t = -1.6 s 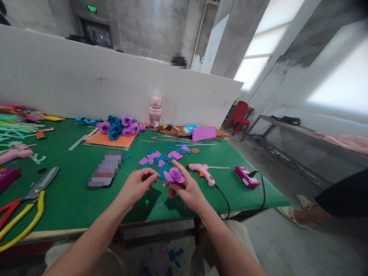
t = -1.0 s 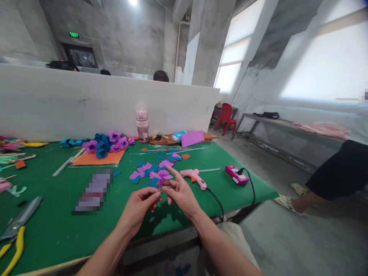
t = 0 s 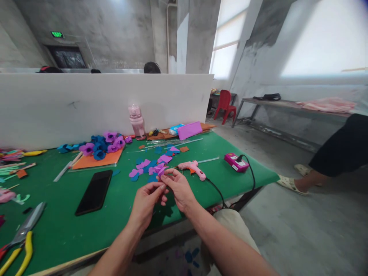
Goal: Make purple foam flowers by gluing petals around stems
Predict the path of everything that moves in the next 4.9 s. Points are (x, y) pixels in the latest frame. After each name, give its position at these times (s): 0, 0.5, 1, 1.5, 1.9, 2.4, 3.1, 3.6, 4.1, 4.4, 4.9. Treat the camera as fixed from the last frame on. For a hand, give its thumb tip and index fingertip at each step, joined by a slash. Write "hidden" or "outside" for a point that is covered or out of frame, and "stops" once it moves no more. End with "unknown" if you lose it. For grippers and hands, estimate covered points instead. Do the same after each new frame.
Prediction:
purple foam flower on stem: (162, 175) (154, 175) (153, 176) (156, 175) (154, 175) (154, 176) (160, 176) (159, 173) (159, 175) (156, 178) (157, 181)
left hand: (166, 185)/(167, 186) (156, 181)/(153, 181) (152, 180)/(151, 181) (150, 185)/(152, 178) (150, 185)/(153, 182) (151, 187)/(152, 181) (146, 183)/(147, 185) (161, 187)/(164, 191) (156, 186)/(159, 184) (156, 186)/(159, 185) (153, 186)/(156, 183)
right hand: (161, 177)/(165, 175) (156, 182)/(162, 179) (155, 183)/(161, 181) (164, 181)/(162, 179) (160, 184)/(157, 181) (161, 183)/(158, 180) (158, 184)/(161, 178) (155, 184)/(158, 182) (159, 181)/(160, 174) (160, 181)/(160, 176) (169, 172)/(164, 175)

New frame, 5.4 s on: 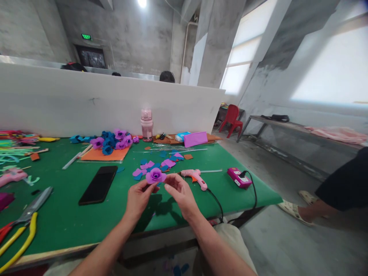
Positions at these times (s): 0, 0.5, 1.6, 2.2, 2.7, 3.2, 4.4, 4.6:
purple foam flower on stem: (155, 177) (163, 182) (166, 184) (161, 187) (164, 188) (164, 188) (159, 183) (162, 185)
left hand: (157, 184)/(158, 185) (161, 189)/(162, 192) (164, 191)/(166, 195) (162, 190)/(163, 187) (162, 190)/(165, 189) (163, 191)/(164, 189) (163, 190)/(164, 192) (164, 191)/(164, 193)
right hand: (164, 185)/(164, 180) (161, 190)/(161, 181) (165, 190)/(164, 184) (168, 187)/(164, 178) (170, 181)/(169, 186) (170, 183)/(166, 184) (169, 184)/(171, 176) (167, 191)/(165, 180)

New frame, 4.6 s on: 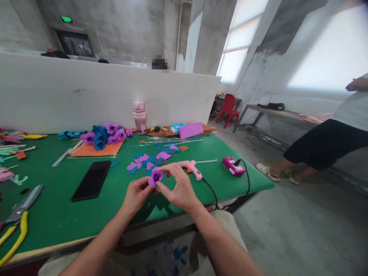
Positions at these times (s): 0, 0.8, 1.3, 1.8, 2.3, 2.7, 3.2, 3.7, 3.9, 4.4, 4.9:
purple foam flower on stem: (155, 178) (157, 179) (158, 178) (156, 181) (151, 171) (155, 173) (154, 173) (151, 173) stops
left hand: (158, 183)/(158, 186) (158, 186)/(159, 188) (158, 186)/(159, 189) (156, 185)/(158, 185) (156, 181)/(157, 181) (159, 184)/(158, 187) (156, 182)/(157, 183) (154, 180)/(154, 182) (155, 179)/(153, 179) stops
right hand: (160, 184)/(157, 173) (162, 181)/(162, 182) (161, 182)/(160, 183) (164, 176)/(163, 175) (156, 182)/(160, 175) (158, 178)/(159, 176) (161, 178)/(163, 173) (155, 180)/(156, 177) (157, 178)/(157, 176) (156, 175)/(158, 180) (160, 175)/(162, 178)

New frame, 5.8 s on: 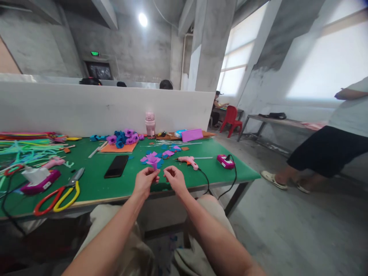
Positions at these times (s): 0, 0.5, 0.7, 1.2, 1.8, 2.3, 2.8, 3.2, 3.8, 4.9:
purple foam flower on stem: (154, 162) (151, 156) (151, 152) (151, 156) (154, 156) (160, 161) (146, 133) (151, 136) (153, 136) (149, 135)
left hand: (161, 169)/(156, 171) (159, 161)/(154, 163) (159, 158)/(154, 160) (159, 161)/(154, 164) (163, 164)/(158, 165) (167, 169)/(163, 170) (148, 140)/(145, 140) (153, 145)/(152, 146) (154, 145)/(153, 147) (150, 144)/(150, 146)
right hand: (164, 170)/(164, 172) (175, 172)/(174, 176) (213, 192)/(212, 200) (247, 206)/(246, 208) (183, 174)/(184, 180) (163, 173)/(164, 175) (174, 155)/(174, 158) (176, 147)/(175, 148) (179, 140)/(177, 142) (169, 155)/(170, 153)

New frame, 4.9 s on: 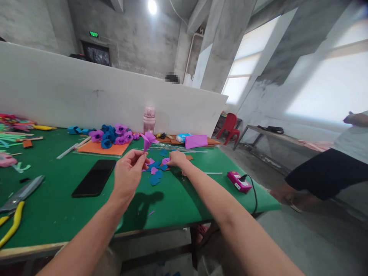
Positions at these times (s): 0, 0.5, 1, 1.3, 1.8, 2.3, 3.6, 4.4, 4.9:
purple foam flower on stem: (149, 140) (150, 141) (149, 140) (149, 140) (134, 137) (138, 137) (148, 142) stops
purple foam petal: (166, 161) (171, 156) (158, 169) stops
purple foam petal: hidden hidden hidden hidden hidden hidden (168, 154) (154, 174) (154, 174)
left hand: (148, 155)/(149, 157) (150, 155)/(149, 158) (150, 156)/(149, 158) (150, 156)/(148, 158) (137, 151)/(137, 153) (139, 152)/(139, 154) (148, 157)/(148, 160) stops
right hand: (168, 164)/(170, 161) (174, 155)/(175, 158) (170, 154)/(171, 153) (169, 157)/(167, 158) (147, 162)/(147, 160) (170, 147)/(170, 149) (173, 154)/(171, 152) (169, 158)/(171, 159) (174, 157)/(175, 154)

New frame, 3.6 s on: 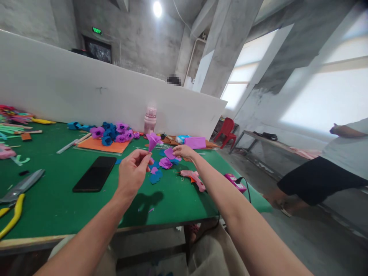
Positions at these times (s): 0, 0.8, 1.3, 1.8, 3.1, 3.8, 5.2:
purple foam petal: (170, 153) (156, 172) (156, 172) (156, 172) hidden hidden hidden
purple foam petal: hidden hidden (175, 156) (190, 182) hidden hidden hidden
right hand: (173, 154)/(172, 152) (169, 158)/(171, 159) (175, 157)/(175, 154) (187, 181)/(186, 180) (162, 171)/(160, 173) (165, 168)/(163, 170) (167, 166)/(168, 168)

